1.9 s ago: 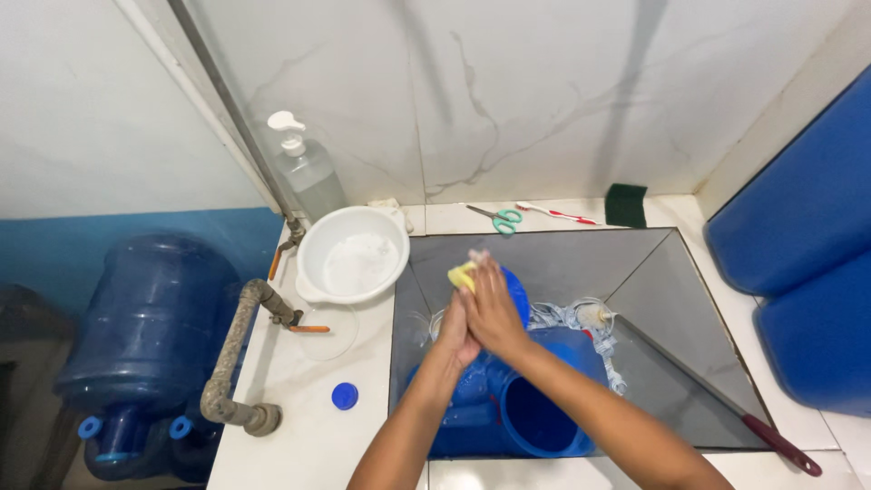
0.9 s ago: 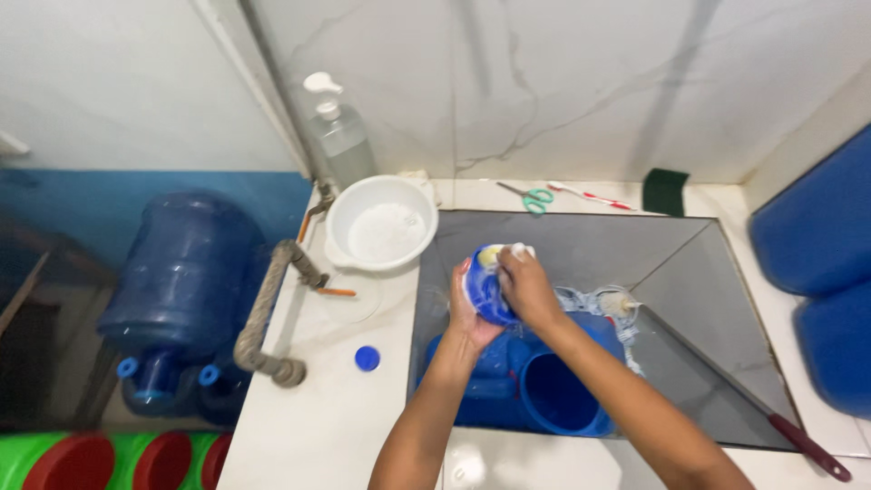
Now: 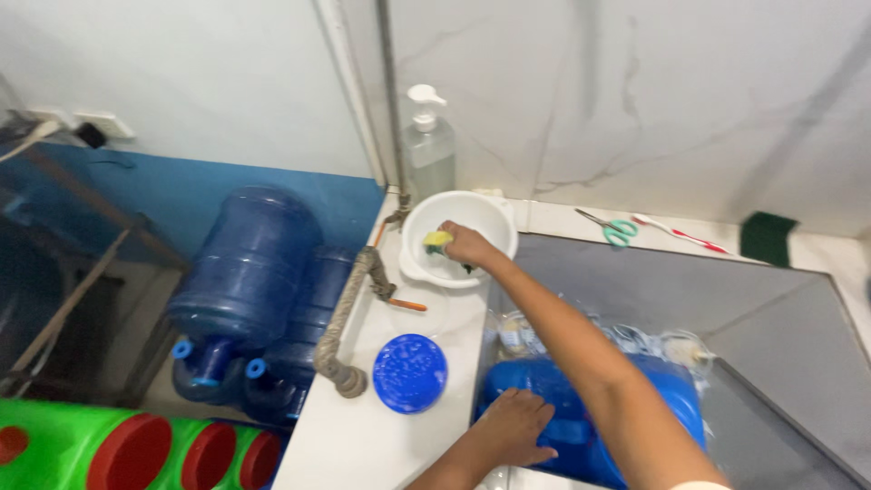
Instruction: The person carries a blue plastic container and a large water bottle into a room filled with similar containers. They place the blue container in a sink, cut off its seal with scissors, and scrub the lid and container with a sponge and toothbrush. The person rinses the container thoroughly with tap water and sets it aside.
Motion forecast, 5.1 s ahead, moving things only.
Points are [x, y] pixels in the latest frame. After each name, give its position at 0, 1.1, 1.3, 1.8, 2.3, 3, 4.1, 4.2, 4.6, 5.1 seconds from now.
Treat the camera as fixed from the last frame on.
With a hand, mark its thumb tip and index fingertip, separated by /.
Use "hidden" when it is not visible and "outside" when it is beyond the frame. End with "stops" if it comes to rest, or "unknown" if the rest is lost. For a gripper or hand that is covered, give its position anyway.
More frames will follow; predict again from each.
blue plastic water container: [585, 415] [598, 354] [582, 348] [593, 327] [529, 347] [530, 339] [608, 359] [588, 355] [570, 370] [569, 367]
yellow and green sponge: [438, 241] [635, 259] [625, 271] [579, 338] [555, 311] [513, 353] [581, 306] [559, 293] [577, 272] [588, 274]
left hand: [549, 457]/[543, 419] [567, 348]/[546, 328] [558, 332]/[533, 324] [553, 314]/[526, 303] [454, 323]/[437, 335] [451, 320]/[435, 334] [556, 308]/[548, 298] [542, 296]/[524, 271] [530, 331]/[515, 305] [537, 334]/[519, 316]
right hand: [450, 252]/[445, 232] [641, 248]/[626, 257] [611, 280]/[627, 265] [523, 359]/[525, 349] [556, 316]/[552, 306] [521, 367]/[522, 343] [606, 335]/[590, 333] [587, 318]/[574, 316] [570, 287]/[575, 274] [568, 273]/[573, 275]

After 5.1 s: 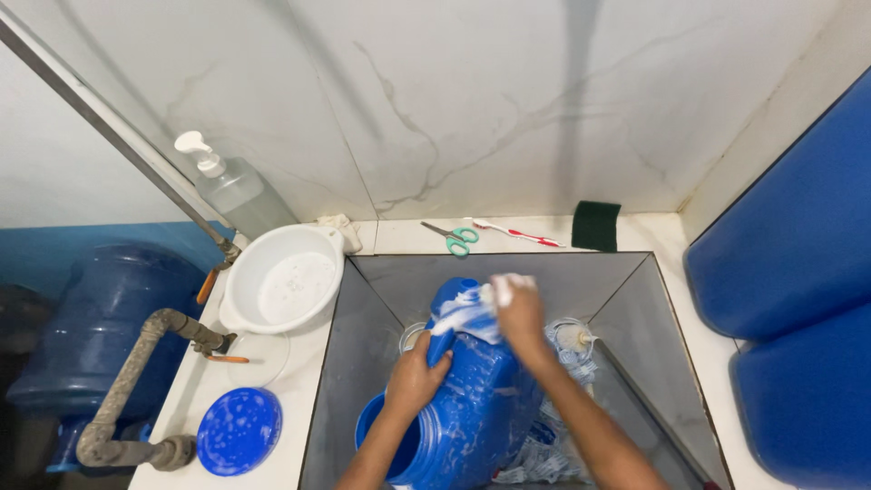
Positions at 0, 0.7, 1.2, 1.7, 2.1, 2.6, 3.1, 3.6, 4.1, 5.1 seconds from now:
blue plastic water container: [463, 388] [462, 395] [429, 394] [447, 390] [456, 373] [457, 386] [478, 396] [527, 415] [557, 425] [484, 327]
yellow and green sponge: [504, 289] [494, 297] [457, 305] [432, 334] [467, 367] [508, 279] [495, 293] [512, 372] [577, 373] [467, 246]
orange tap valve lever: [207, 286] [207, 286] [207, 286] [207, 286] [207, 286] [207, 286] [207, 286] [207, 286] [276, 296] [136, 229]
left hand: [450, 354]/[436, 336] [445, 377]/[429, 355] [374, 343]/[372, 348] [415, 330]/[396, 325] [417, 314]/[392, 299] [444, 358]/[412, 342] [473, 379]/[456, 366] [504, 393]/[489, 372] [349, 271]/[332, 274] [464, 305]/[448, 293]
right hand: [483, 289]/[491, 290] [523, 302]/[519, 295] [463, 320]/[467, 305] [434, 363]/[429, 344] [465, 395]/[465, 348] [517, 292]/[516, 283] [501, 310]/[506, 301] [512, 375]/[537, 364] [569, 394]/[588, 384] [454, 240]/[463, 247]

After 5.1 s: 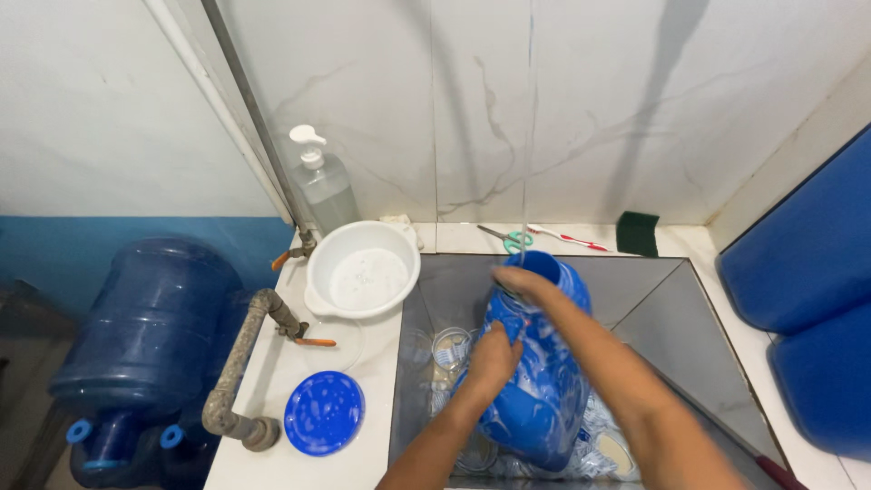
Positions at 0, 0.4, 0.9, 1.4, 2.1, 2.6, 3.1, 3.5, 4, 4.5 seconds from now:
blue plastic water container: [533, 367] [538, 379] [571, 393] [558, 397] [574, 415] [509, 406] [491, 418] [506, 442] [537, 417] [572, 415]
yellow and green sponge: [504, 284] [497, 323] [595, 322] [619, 402] [559, 298] [499, 371] [552, 427] [380, 310] [403, 322] [403, 322]
left hand: [521, 347]/[500, 334] [506, 360]/[492, 341] [565, 389]/[561, 374] [544, 384]/[542, 370] [532, 394]/[515, 389] [457, 396]/[449, 396] [426, 420]/[426, 423] [445, 428]/[446, 432] [487, 396]/[461, 387] [528, 385]/[506, 368]
right hand: [493, 279]/[498, 286] [493, 324]/[509, 330] [579, 283]/[567, 302] [630, 462]/[631, 428] [548, 286]/[536, 287] [502, 412]/[487, 395] [541, 422]/[539, 401] [389, 324]/[383, 304] [509, 293]/[506, 304] [538, 298]/[533, 304]

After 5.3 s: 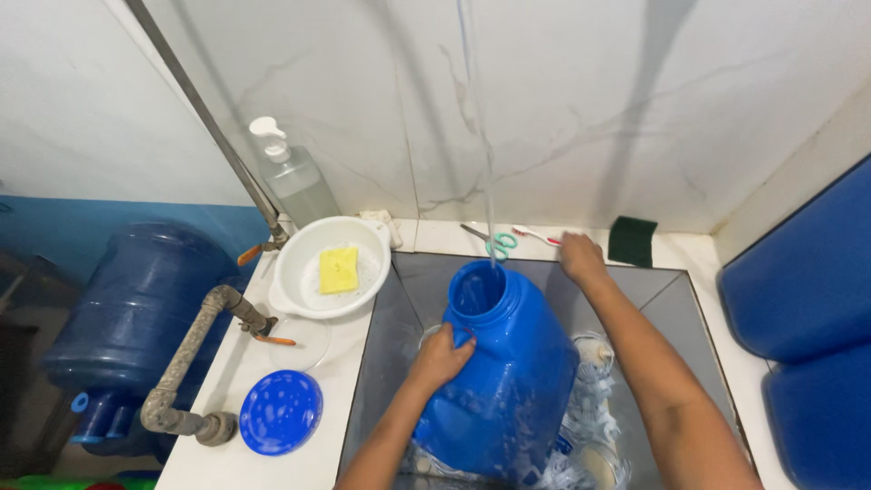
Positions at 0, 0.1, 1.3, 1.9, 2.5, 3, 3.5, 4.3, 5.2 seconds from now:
blue plastic water container: [501, 370] [493, 370] [482, 356] [501, 354] [499, 370] [494, 387] [504, 378] [542, 365] [463, 407]
red and white toothbrush: [544, 238] [546, 240] [566, 344] [534, 333] [541, 365] [563, 246] [531, 249] stops
green-handled scissors: [494, 242] [494, 242] [494, 242] [494, 242] [494, 242] [494, 242] [494, 242] [494, 242] [497, 313]
left hand: [471, 341]/[458, 335] [469, 345]/[461, 334] [481, 310]/[474, 300] [496, 335]/[497, 318] [490, 356]/[483, 340] [462, 382]/[452, 368] [464, 353]/[447, 345] [525, 352]/[510, 323] [338, 288]/[314, 274]
right hand: [562, 248]/[562, 242] [566, 257]/[565, 252] [564, 386]/[546, 338] [552, 383]/[542, 335] [574, 409]/[548, 362] [548, 249]/[538, 225] [501, 257]/[499, 268] [496, 248]/[493, 255] [530, 302]/[528, 313]

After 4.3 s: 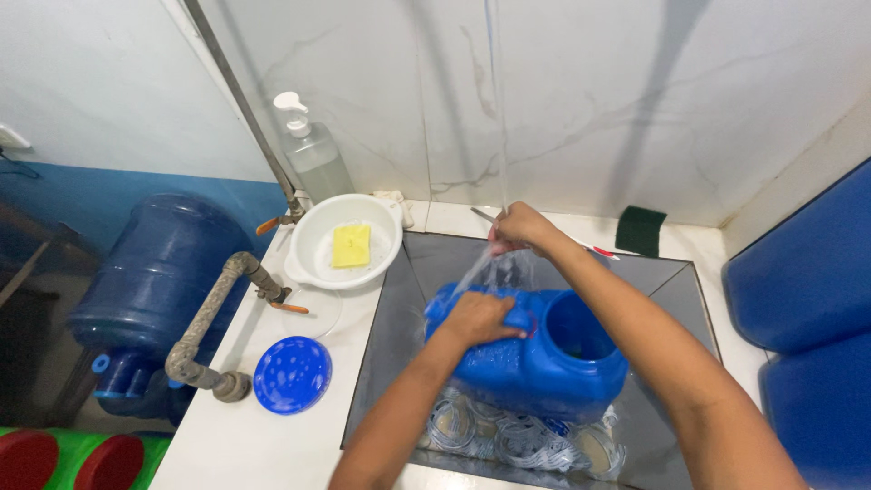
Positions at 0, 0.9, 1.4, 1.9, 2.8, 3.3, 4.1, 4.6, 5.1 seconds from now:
blue plastic water container: [531, 347] [448, 383] [448, 383] [438, 401] [444, 462] [466, 409] [484, 383] [430, 368] [381, 393]
yellow and green sponge: [351, 245] [351, 245] [351, 245] [351, 245] [351, 245] [351, 245] [348, 242] [596, 303] [507, 365]
red and white toothbrush: [596, 249] [596, 249] [596, 249] [596, 249] [596, 249] [573, 263] [493, 248] stops
green-handled scissors: [486, 216] [520, 289] [541, 317] [568, 321] [639, 398] [435, 231] stops
left hand: [518, 335]/[505, 306] [336, 262]/[313, 247] [297, 275]/[282, 259] [382, 394]/[376, 379] [285, 461]/[275, 432] [416, 401]/[404, 401] [455, 385]/[448, 375] [369, 370]/[368, 346] [262, 388]/[263, 355]
right hand: [497, 230]/[493, 237] [529, 288]/[528, 298] [537, 322]/[534, 320] [558, 314]/[553, 319] [585, 356]/[593, 339] [530, 239]/[530, 217] [349, 243]/[363, 226] [599, 302]/[605, 278] [503, 367]/[495, 343]

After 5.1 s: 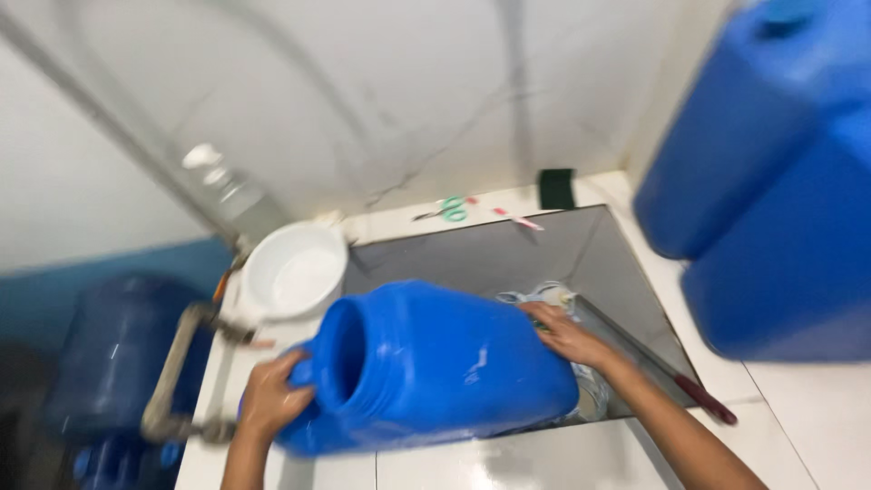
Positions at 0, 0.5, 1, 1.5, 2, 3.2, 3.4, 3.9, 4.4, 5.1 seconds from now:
blue plastic water container: [429, 367] [480, 361] [449, 362] [423, 374] [418, 376] [516, 333] [522, 322] [520, 315] [525, 328] [529, 335]
yellow and green sponge: [539, 323] [544, 319] [548, 317] [552, 314] [565, 345] [413, 205] stops
orange tap valve lever: [222, 286] [222, 286] [222, 286] [222, 286] [222, 286] [222, 286] [250, 246] [248, 236] [256, 255] [256, 255]
left hand: [318, 381]/[313, 351] [374, 369]/[367, 361] [342, 375]/[340, 354] [314, 383]/[305, 360] [304, 389]/[291, 373] [445, 269]/[443, 271] [326, 229]/[324, 234] [302, 228]/[282, 226] [499, 308]/[477, 297] [501, 295]/[486, 281]
right hand: [533, 330]/[521, 310] [570, 324]/[562, 311] [562, 323]/[560, 308] [555, 297]/[543, 299] [553, 336]/[562, 335] [497, 284]/[518, 281] [508, 280]/[527, 277] [504, 269]/[521, 269] [501, 228]/[503, 232] [497, 234]/[496, 240]

